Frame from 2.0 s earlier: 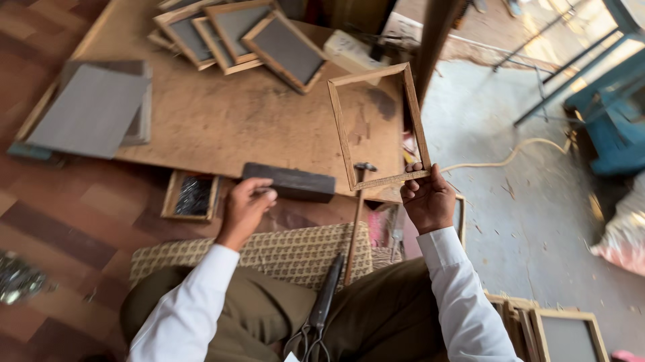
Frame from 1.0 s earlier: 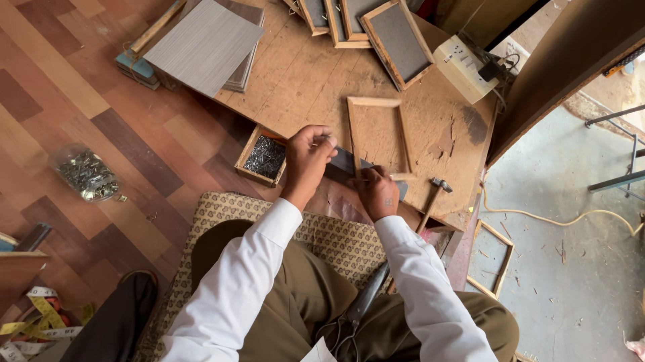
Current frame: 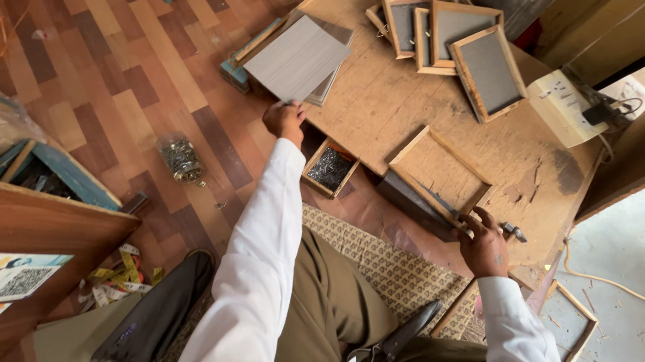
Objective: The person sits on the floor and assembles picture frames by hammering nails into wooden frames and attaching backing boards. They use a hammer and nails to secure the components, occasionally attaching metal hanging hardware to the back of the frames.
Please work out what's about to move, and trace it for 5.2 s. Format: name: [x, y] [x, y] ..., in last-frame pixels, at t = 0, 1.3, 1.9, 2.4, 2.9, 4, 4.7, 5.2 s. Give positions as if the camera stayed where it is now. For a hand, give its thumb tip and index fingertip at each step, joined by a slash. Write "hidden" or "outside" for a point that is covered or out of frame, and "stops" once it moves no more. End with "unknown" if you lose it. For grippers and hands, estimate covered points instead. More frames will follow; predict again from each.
open wooden picture frame: [439, 177] [469, 157] [467, 156] [467, 155] [468, 156] hidden hidden hidden
grey wood-grain backing board: [297, 59] [500, 150] [495, 151] [494, 151] [487, 150] [489, 149] [481, 148] [476, 146]
wooden-handled hammer: [478, 280] [478, 280] [478, 280] [478, 280] [478, 280] [478, 280] [464, 267] [464, 258]
left hand: [295, 93]/[292, 91] [411, 154]/[416, 142] [409, 157]/[412, 145] [343, 169]/[352, 166] [348, 161]/[350, 166] [485, 198]/[489, 200] stops
right hand: [457, 229]/[461, 215] [491, 217]/[497, 209] [490, 211]/[492, 207] [493, 212]/[494, 209] [493, 208]/[497, 208] [520, 232]/[542, 228] [482, 303]/[478, 296] [486, 298]/[489, 291]

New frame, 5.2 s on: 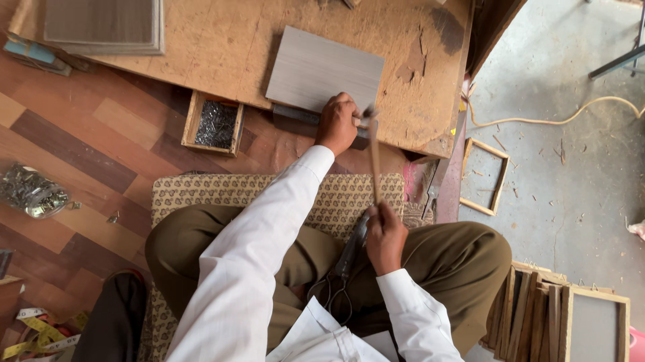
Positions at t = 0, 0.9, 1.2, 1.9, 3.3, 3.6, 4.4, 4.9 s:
grey wood-grain backing board: [324, 74] [325, 76] [326, 77] [328, 81] [351, 87] stops
wooden-handled hammer: [375, 167] [397, 145] [407, 146] [372, 174] [356, 165] stops
left hand: [354, 119]/[357, 120] [346, 113]/[349, 114] [348, 113]/[350, 114] [302, 98]/[302, 83] [224, 141]/[230, 138] [229, 139]/[229, 133] [261, 102]/[265, 100] [311, 119]/[318, 118]
right hand: [374, 207]/[378, 198] [378, 205]/[383, 193] [385, 203]/[386, 197] [370, 211]/[373, 209] [358, 201]/[361, 195] stops

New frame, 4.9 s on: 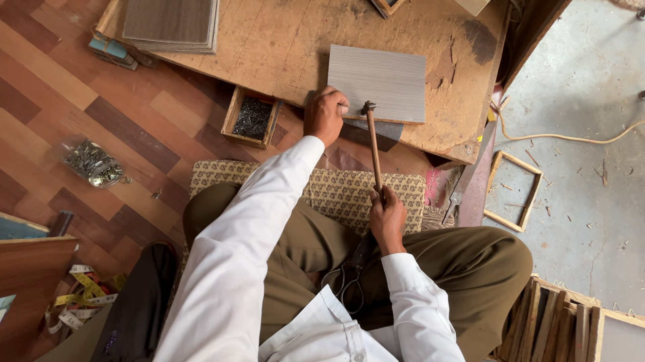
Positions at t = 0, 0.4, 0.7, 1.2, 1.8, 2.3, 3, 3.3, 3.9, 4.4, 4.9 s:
grey wood-grain backing board: [377, 83] [377, 82] [376, 82] [374, 81] [373, 81] [370, 77] [368, 76] [366, 77] [379, 103] [359, 102] [352, 87]
wooden-handled hammer: [375, 156] [375, 156] [375, 153] [369, 152] [386, 140] [365, 151] [376, 146] [408, 153] [417, 172] stops
left hand: [337, 109]/[343, 108] [340, 110]/[343, 110] [340, 112]/[342, 111] [339, 112]/[341, 111] [333, 109]/[337, 108] [329, 110]/[333, 103] [329, 104]/[332, 99] [328, 106]/[330, 101] [336, 116]/[331, 110] [303, 88]/[296, 82] [298, 97]/[297, 94]
right hand: [374, 191]/[378, 188] [373, 189]/[377, 189] [375, 193]/[379, 191] [373, 194]/[380, 185] [381, 190]/[387, 179] [375, 188]/[380, 180] [374, 190]/[380, 184] [396, 190]/[387, 188] [377, 157]/[395, 149] [386, 149]/[399, 138] [384, 129]/[389, 126]

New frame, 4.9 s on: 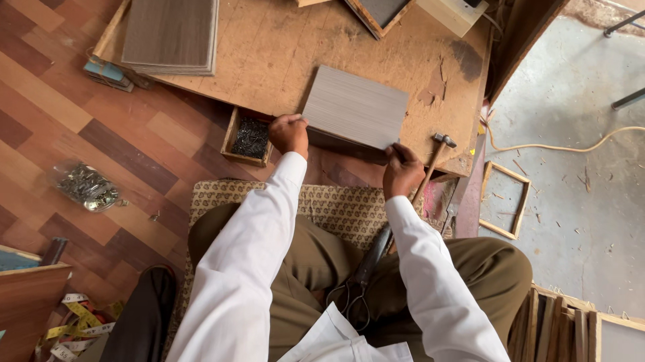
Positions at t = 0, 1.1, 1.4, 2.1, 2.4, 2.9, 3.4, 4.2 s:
wooden-handled hammer: [423, 185] [423, 185] [423, 185] [423, 185] [423, 185] [424, 183] [412, 182] [406, 175]
left hand: [303, 118]/[301, 114] [259, 147]/[262, 145] [256, 143]/[258, 140] [344, 115]/[347, 115] [377, 133]/[379, 134] [374, 133]/[377, 134] [376, 137]/[378, 138] [370, 134]/[373, 131]
right hand: [388, 147]/[394, 144] [391, 138]/[395, 135] [384, 134]/[387, 130] [385, 135]/[391, 132] [394, 134]/[399, 132] [410, 200]/[421, 195] [403, 219]/[403, 214] [401, 220]/[407, 210]

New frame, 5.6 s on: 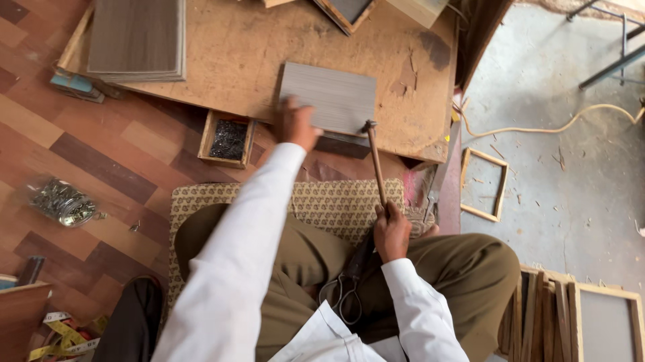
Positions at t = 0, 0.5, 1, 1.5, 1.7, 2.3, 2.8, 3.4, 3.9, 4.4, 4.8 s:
grey wood-grain backing board: [328, 99] [346, 98] stops
wooden-handled hammer: [378, 173] [359, 166] [360, 164] [357, 165] [356, 165] [357, 164] [358, 166] [357, 165] [348, 162] [361, 143] [354, 157]
left hand: [319, 128]/[313, 112] [313, 126]/[306, 122] [227, 148]/[233, 145] [234, 144]/[235, 140] [230, 139]/[234, 140] [273, 112]/[275, 108] [309, 123]/[313, 123] [314, 123]/[315, 122] [315, 124]/[315, 124] [301, 119]/[308, 114] [300, 121]/[305, 111]
right hand: [380, 206]/[384, 205] [364, 199]/[368, 192] [362, 196]/[366, 191] [362, 197]/[367, 190] [362, 197]/[366, 191] [361, 198]/[368, 191] [362, 199]/[367, 195] [361, 200]/[368, 195] [355, 197]/[359, 189] [362, 191]/[367, 179] [361, 192]/[367, 181]

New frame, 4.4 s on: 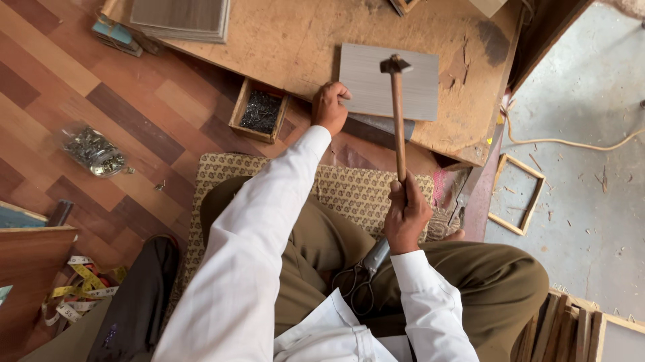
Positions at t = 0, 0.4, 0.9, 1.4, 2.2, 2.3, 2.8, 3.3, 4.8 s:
grey wood-grain backing board: [388, 81] [388, 80] [387, 81] [388, 80] [359, 68] [359, 72] [356, 79] stops
wooden-handled hammer: [399, 133] [387, 146] [388, 143] [442, 150] [441, 154] [440, 155] [435, 161] [435, 155] [437, 163]
small metal frame hanger: [160, 185] [160, 185] [160, 185] [160, 185] [160, 185] [160, 185] [160, 185] hidden [372, 146]
left hand: [339, 99]/[347, 95] [338, 101]/[344, 91] [337, 98]/[345, 89] [345, 94]/[338, 84] [369, 99]/[369, 105] [375, 104]/[379, 108] [184, 158]/[186, 147] [145, 183]/[140, 179] [353, 141]/[348, 131]
right hand: [394, 184]/[401, 172] [392, 184]/[400, 174] [388, 186]/[395, 178] [436, 176]/[425, 178] [431, 177]/[429, 178] [436, 174]/[438, 173] [437, 177]/[438, 170] [422, 180]/[420, 174] [379, 146]/[374, 146]

